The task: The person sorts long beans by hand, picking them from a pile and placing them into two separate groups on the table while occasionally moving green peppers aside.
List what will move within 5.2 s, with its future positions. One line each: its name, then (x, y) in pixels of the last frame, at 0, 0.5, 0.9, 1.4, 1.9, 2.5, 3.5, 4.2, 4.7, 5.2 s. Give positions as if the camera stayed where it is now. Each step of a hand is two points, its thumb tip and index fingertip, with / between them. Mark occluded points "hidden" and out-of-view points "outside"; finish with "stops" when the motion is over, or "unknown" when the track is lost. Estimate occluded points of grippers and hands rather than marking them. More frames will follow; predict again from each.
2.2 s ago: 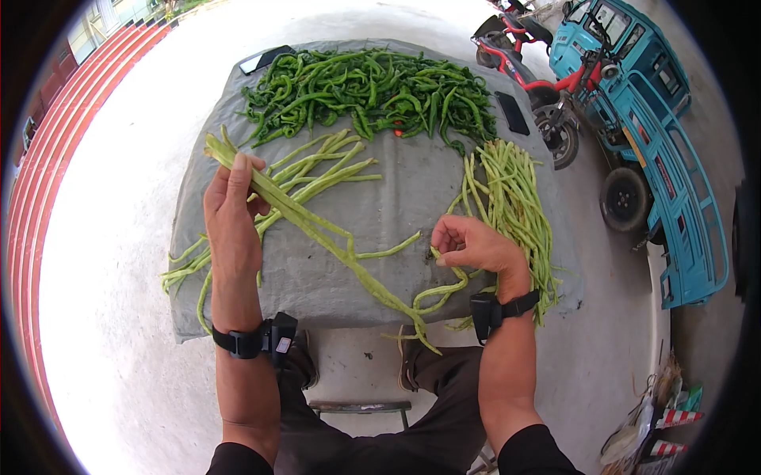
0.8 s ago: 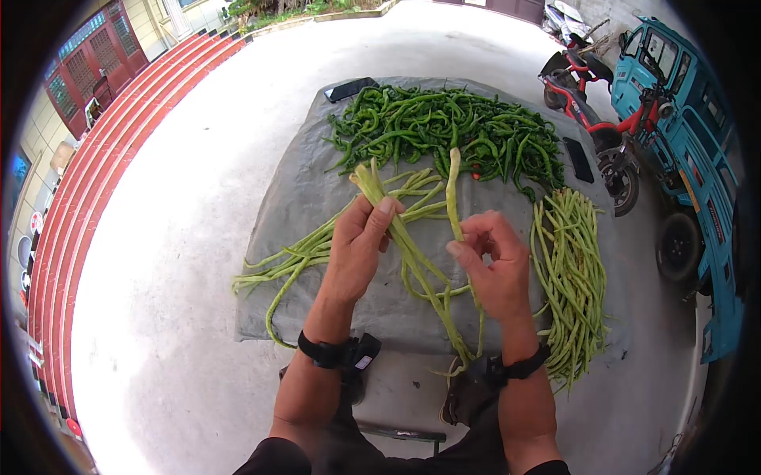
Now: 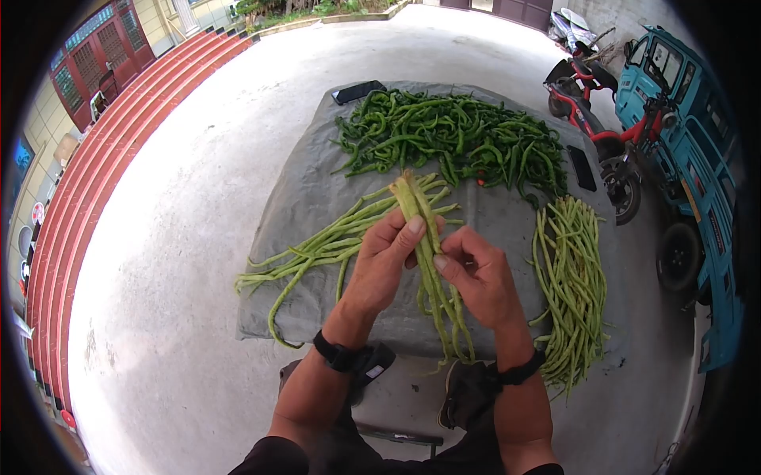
bunch of long beans: (430, 264) (436, 268) (429, 285) (422, 307) (430, 310) (490, 296) (399, 249) (353, 246) (384, 241) (406, 241)
left hand: (416, 217)/(437, 225) (420, 220)/(435, 233) (426, 220)/(437, 229) (451, 239)/(452, 235) (462, 246)/(459, 229) (499, 334)/(500, 320) (301, 254)/(304, 232) (320, 259)/(316, 230) (376, 267)/(374, 246) (374, 262)/(372, 241)
right hand: (439, 259)/(445, 257) (440, 265)/(447, 261) (428, 272)/(437, 253) (433, 260)/(444, 246) (444, 250)/(446, 238) (577, 235)/(560, 214) (502, 197)/(494, 192) (426, 216)/(425, 221) (434, 225)/(445, 241) (448, 231)/(458, 240)

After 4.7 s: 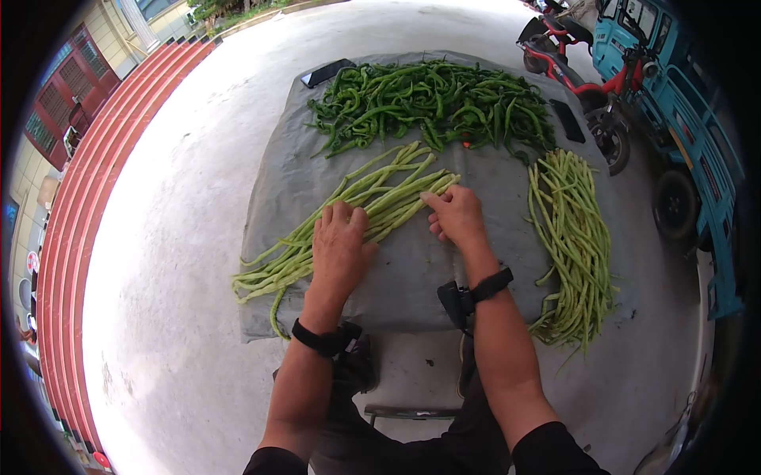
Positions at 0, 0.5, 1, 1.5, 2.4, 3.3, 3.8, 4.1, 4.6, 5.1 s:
bunch of long beans: (373, 216) (397, 213) (397, 213) (397, 213) hidden hidden hidden hidden hidden hidden
bunch of long beans: hidden hidden hidden hidden hidden hidden hidden (595, 194) (438, 214) (429, 219)
left hand: (370, 246)/(365, 224) (368, 240)/(362, 219) (394, 232)/(383, 215) (412, 229)/(405, 213) (424, 230)/(417, 219) (430, 233)/(422, 224) (431, 232)/(421, 225) (438, 233)/(430, 225) (410, 193)/(434, 193) (413, 198)/(431, 202)
right hand: (424, 193)/(438, 209) (440, 198)/(451, 206) (530, 210)/(538, 199) (533, 216)/(539, 199) (521, 206)/(531, 193) (558, 202)/(568, 184) (576, 188)/(577, 187) (586, 181)/(586, 176) (466, 236)/(457, 228) (557, 217)/(566, 204)

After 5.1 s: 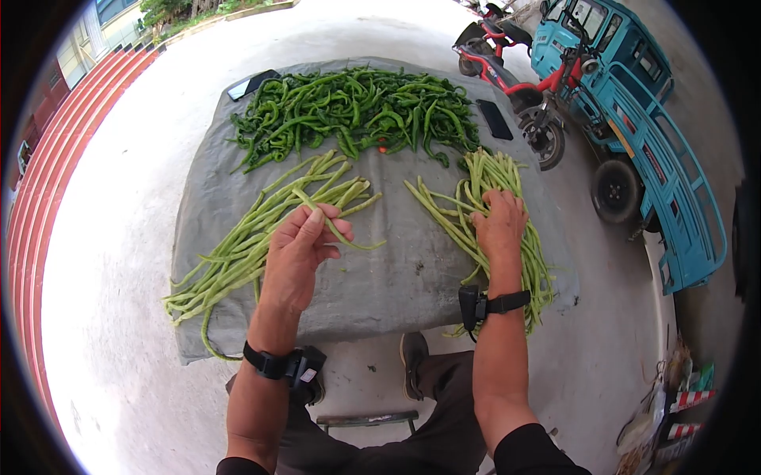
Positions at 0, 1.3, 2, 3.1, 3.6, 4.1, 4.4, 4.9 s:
bunch of long beans: (333, 229) (347, 225) (348, 246) (328, 268) (334, 273) (337, 260) (339, 260) (323, 269)
left hand: (315, 210)/(334, 212) (326, 212)/(346, 201) (317, 215)/(339, 204) (287, 211)/(305, 202) (300, 212)/(317, 209) (307, 211)/(326, 204) (300, 210)/(317, 206) (269, 203)/(283, 200)
right hand: (479, 215)/(487, 202) (357, 247)/(368, 236) (349, 253)/(357, 250) (479, 221)/(487, 213) (479, 204)/(485, 194) (376, 264)/(375, 250) (360, 265)/(363, 251) (366, 283)/(371, 277)

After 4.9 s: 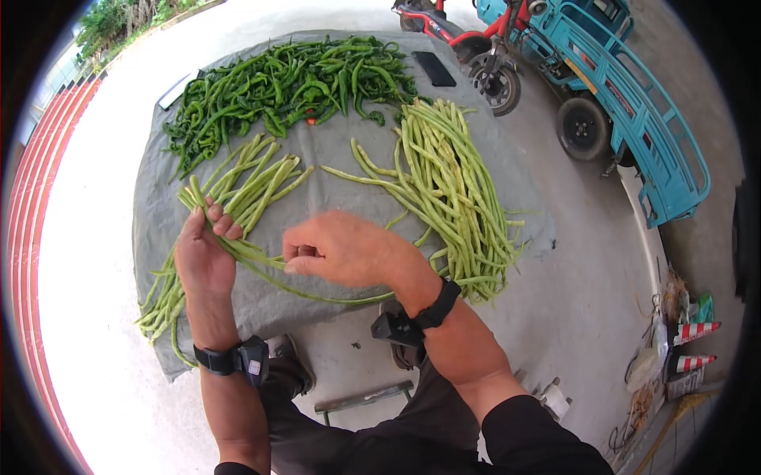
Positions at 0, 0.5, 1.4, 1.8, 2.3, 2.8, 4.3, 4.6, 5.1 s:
bunch of long beans: (259, 259) (265, 263) (262, 261) (256, 256) (255, 256) (264, 248) (200, 251) (199, 244) (174, 270)
left hand: (194, 206)/(206, 199) (200, 206)/(213, 200) (223, 203)/(233, 193) (220, 205)/(232, 194) (232, 203)/(240, 193) (211, 198)/(220, 178) (117, 224)/(118, 205) (91, 245)/(92, 228) (115, 212)/(126, 175)
right hand: (294, 267)/(301, 259) (411, 173)/(417, 159) (306, 202)/(300, 185) (269, 247)/(259, 229) (265, 258)/(253, 235) (278, 268)/(280, 234) (296, 287)/(284, 268) (323, 246)/(321, 228) (290, 230)/(285, 210)

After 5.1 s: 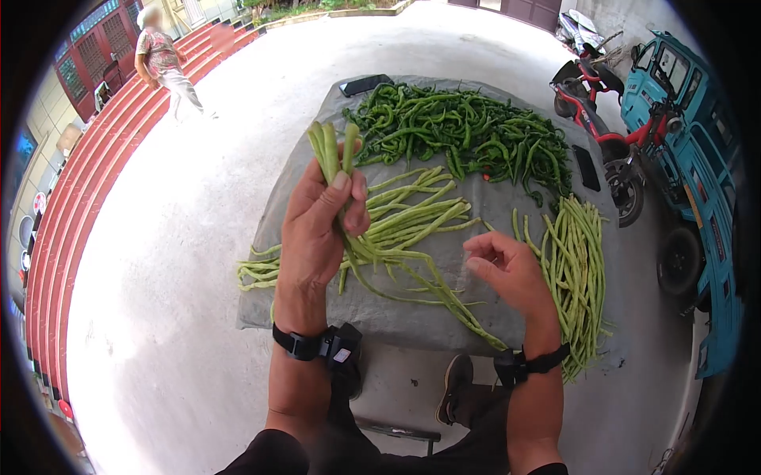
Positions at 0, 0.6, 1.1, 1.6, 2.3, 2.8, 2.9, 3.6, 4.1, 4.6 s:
bunch of long beans: (375, 253) (482, 252) (484, 250) (495, 258) (540, 252) (467, 227) (436, 226) (357, 237) (375, 237) (364, 235)
left hand: (346, 171)/(355, 144) (483, 267)/(484, 195) (471, 269)/(487, 194) (488, 281)/(496, 227) (491, 282)/(486, 270) (353, 259)/(357, 229) (326, 250)/(327, 227) (254, 248)/(245, 223) (270, 244)/(270, 201) (402, 263)/(420, 236)
right hand: (468, 267)/(468, 248) (484, 259)/(474, 238) (480, 251)/(474, 238) (509, 239)/(505, 227) (648, 235)/(642, 217) (585, 210)/(577, 202) (543, 205)/(536, 200) (462, 202)/(463, 206) (459, 200)/(463, 203) (453, 207)/(482, 194)

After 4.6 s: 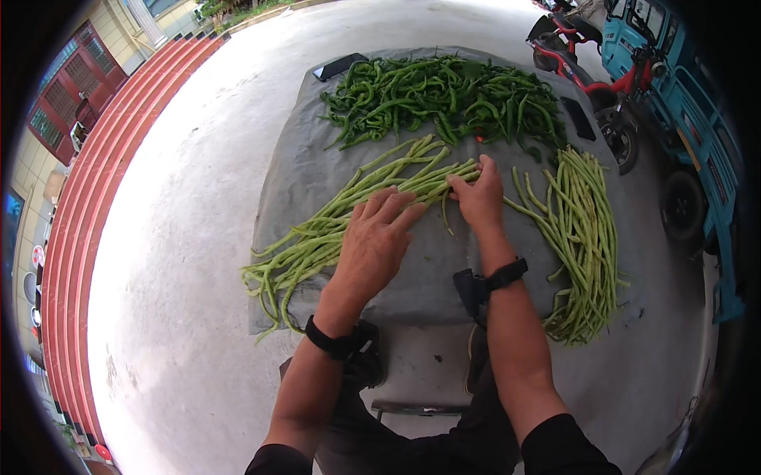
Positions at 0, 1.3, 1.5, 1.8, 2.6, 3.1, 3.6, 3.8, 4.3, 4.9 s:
bunch of long beans: (363, 216) (384, 207) stops
pair of long beans: (541, 221) (541, 221) (541, 221) (541, 221) (544, 226) (555, 226) (520, 250) (519, 246) (517, 250) (523, 254)
left hand: (407, 239)/(422, 208) (424, 245)/(425, 223) (428, 242)/(428, 221) (433, 235)/(433, 218) (462, 236)/(459, 221) (482, 249)/(479, 232) (497, 222)/(503, 216) (494, 221)/(501, 213) (498, 223)/(506, 212) (497, 221)/(506, 220)
right hand: (451, 174)/(478, 156) (449, 211)/(449, 189) (461, 215)/(464, 200) (537, 201)/(542, 192) (537, 224)/(544, 216) (546, 215)/(551, 211) (519, 252)/(517, 247) (518, 244)/(516, 243) (512, 250)/(512, 247) (560, 224)/(572, 221)

